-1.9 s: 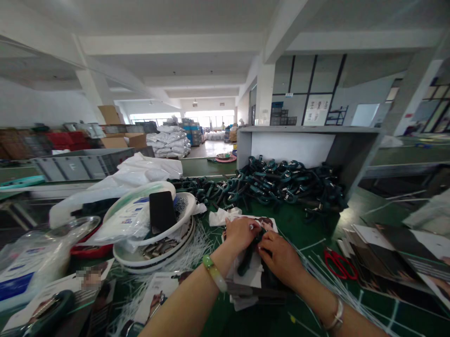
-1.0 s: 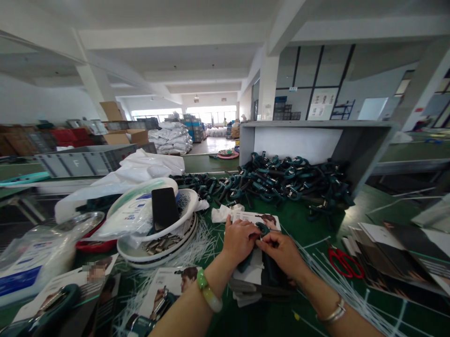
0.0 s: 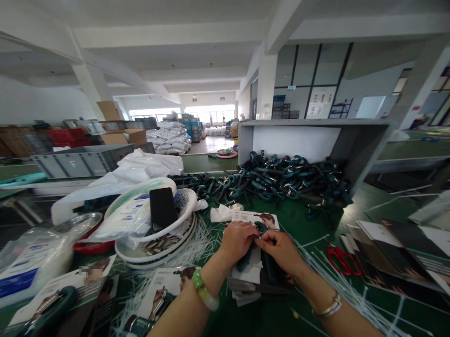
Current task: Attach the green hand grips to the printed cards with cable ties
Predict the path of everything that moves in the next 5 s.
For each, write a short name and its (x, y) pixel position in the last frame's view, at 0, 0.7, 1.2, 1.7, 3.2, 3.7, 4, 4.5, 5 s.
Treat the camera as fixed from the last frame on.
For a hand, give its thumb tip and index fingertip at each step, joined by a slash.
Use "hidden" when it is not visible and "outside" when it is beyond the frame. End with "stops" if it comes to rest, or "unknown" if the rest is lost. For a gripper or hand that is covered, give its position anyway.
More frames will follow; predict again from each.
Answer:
green hand grip: (258, 242) (257, 248) (257, 248) (258, 248) (254, 255) (252, 248) (250, 243) stops
printed card: (254, 261) (254, 261) (254, 261) (254, 261) (254, 261) (254, 255) (252, 252) stops
white cable tie: hidden hidden hidden hidden hidden (231, 256) (241, 254) stops
left hand: (253, 234)/(260, 237) (256, 236)/(261, 236) (254, 235)/(261, 237) (259, 238)/(262, 236) (258, 238)/(254, 236) (225, 251)/(224, 248) (234, 253)/(239, 252) stops
right hand: (256, 239)/(263, 248) (257, 240)/(264, 247) (257, 239)/(263, 248) (257, 239)/(265, 246) (260, 251)/(260, 258) (256, 268)/(256, 269) (247, 253)/(247, 255) (249, 254)/(245, 252) (248, 254)/(244, 254)

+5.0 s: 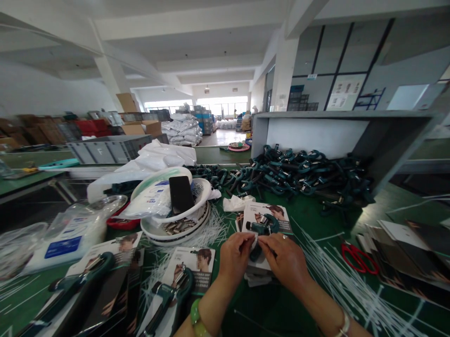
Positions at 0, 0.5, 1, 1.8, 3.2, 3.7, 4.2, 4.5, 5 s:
green hand grip: (264, 231) (263, 230) (259, 232) (275, 237) (275, 231) (273, 231) (273, 232) stops
printed card: (266, 239) (266, 239) (264, 238) (275, 236) (269, 238) (270, 238) (268, 236) stops
red scissors: (358, 256) (358, 256) (358, 256) (358, 256) (356, 259) (327, 275) (301, 248) (301, 248) (309, 260)
white cable tie: (256, 239) (256, 238) (258, 235) hidden (277, 258) stops
left hand: (250, 239)/(255, 237) (252, 239)/(256, 238) (255, 241)/(258, 239) (260, 247)/(257, 245) (270, 239)/(266, 239) (266, 238)/(266, 244) (266, 239)/(267, 245) (264, 236)/(264, 243) (255, 240)/(251, 238)
right hand: (262, 241)/(258, 240) (261, 238)/(256, 237) (267, 229)/(265, 234) (269, 254)/(265, 255) (350, 259)/(350, 257) (314, 278)/(304, 264) (293, 236)/(285, 247) (284, 247)/(287, 247) (300, 272)/(294, 261)

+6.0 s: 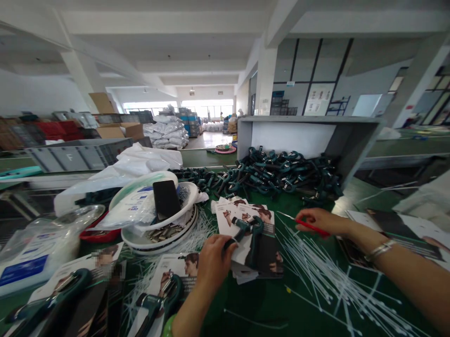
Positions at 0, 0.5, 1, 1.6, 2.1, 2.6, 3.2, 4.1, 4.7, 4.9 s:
green hand grip: (250, 234) (174, 254) (59, 285) stops
printed card: (250, 240) (176, 259) (70, 287) stops
red scissors: (304, 224) (317, 233) (332, 244) stops
printed card: (257, 255) (257, 255) (257, 255) (251, 219) (249, 227) (253, 224) (256, 230) (270, 257) (249, 254) (249, 253)
white cable tie: hidden hidden hidden (282, 218) (270, 256) (280, 267) (276, 265) hidden hidden hidden
right hand: (298, 229)/(299, 228) (318, 231)/(313, 234) (306, 230)/(305, 235) (278, 219)/(282, 223) (262, 248)/(267, 253) (268, 254)/(277, 264) (259, 242)/(265, 253) (255, 237)/(250, 242) (254, 258)/(249, 259) (256, 254)/(249, 255)

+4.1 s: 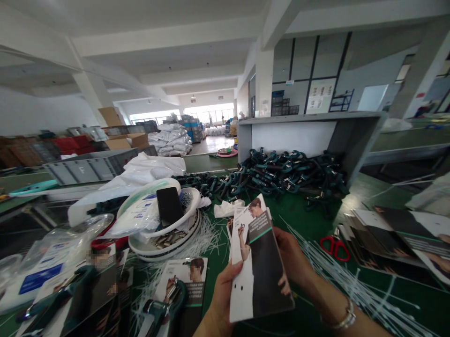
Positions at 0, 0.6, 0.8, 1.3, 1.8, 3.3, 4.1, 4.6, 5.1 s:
printed card: (259, 260) (232, 259) (231, 259) (230, 259) (229, 258) (256, 254) (253, 247) (253, 239) (256, 240)
left hand: (245, 263)/(251, 247) (231, 262)/(237, 256) (233, 261)/(237, 254) (235, 261)/(238, 255) (231, 260)/(237, 254) (242, 258)/(245, 248) (244, 244)/(241, 235) (244, 244)/(236, 228) (245, 248)/(238, 234)
right hand: (254, 240)/(250, 245) (255, 261)/(250, 263) (256, 257)/(250, 258) (253, 260)/(251, 264) (253, 256)/(253, 261) unknown

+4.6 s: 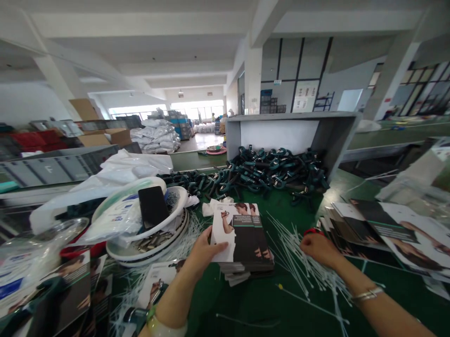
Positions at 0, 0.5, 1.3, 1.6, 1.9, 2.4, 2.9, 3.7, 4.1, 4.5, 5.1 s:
printed card: (240, 236) (242, 237) (234, 235) (233, 234) (233, 236) (235, 240) (260, 240) (240, 229) (226, 236) (241, 234) (244, 234)
white cable tie: hidden (286, 234) hidden hidden hidden (243, 214) (245, 212) (230, 232) (223, 242) (246, 250) (246, 250)
left hand: (231, 241)/(224, 225) (231, 245)/(225, 231) (223, 243)/(220, 235) (223, 244)/(220, 235) (227, 249)/(228, 244) (228, 254)/(228, 251) (238, 227)/(241, 226) (245, 231)/(242, 237) (224, 242)/(224, 244) (215, 238)/(218, 242) (232, 253)/(226, 233)
right hand: (302, 245)/(303, 252) (279, 226)/(283, 231) (252, 246)/(248, 251) (241, 241)/(242, 246) (241, 247)/(237, 248) (243, 266)/(240, 247) (255, 247)/(250, 229) (255, 247)/(249, 234) (242, 261)/(231, 248) (265, 211)/(263, 209) (263, 191)/(264, 191)

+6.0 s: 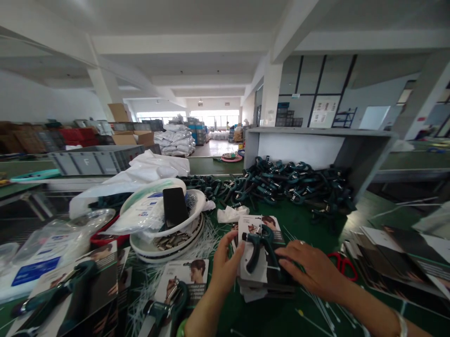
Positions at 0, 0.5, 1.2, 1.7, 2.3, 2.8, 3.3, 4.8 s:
green hand grip: (264, 247) (263, 244) (263, 245) (262, 248) (262, 242) (258, 242) (260, 242) (255, 243)
white cable tie: (270, 268) (270, 268) (270, 268) (270, 268) hidden hidden hidden (246, 257)
left hand: (242, 240)/(239, 231) (266, 229)/(269, 230) (259, 236)/(265, 238) (258, 237)/(265, 238) (260, 233)/(262, 234) (255, 241)/(257, 233) (259, 240)/(256, 237) (239, 259)/(244, 256)
right hand: (280, 264)/(273, 251) (268, 244)/(264, 247) (262, 241)/(263, 247) (260, 239)/(265, 246) (264, 237)/(259, 238) (260, 233)/(253, 232) (263, 252)/(259, 256) (252, 257)/(248, 257)

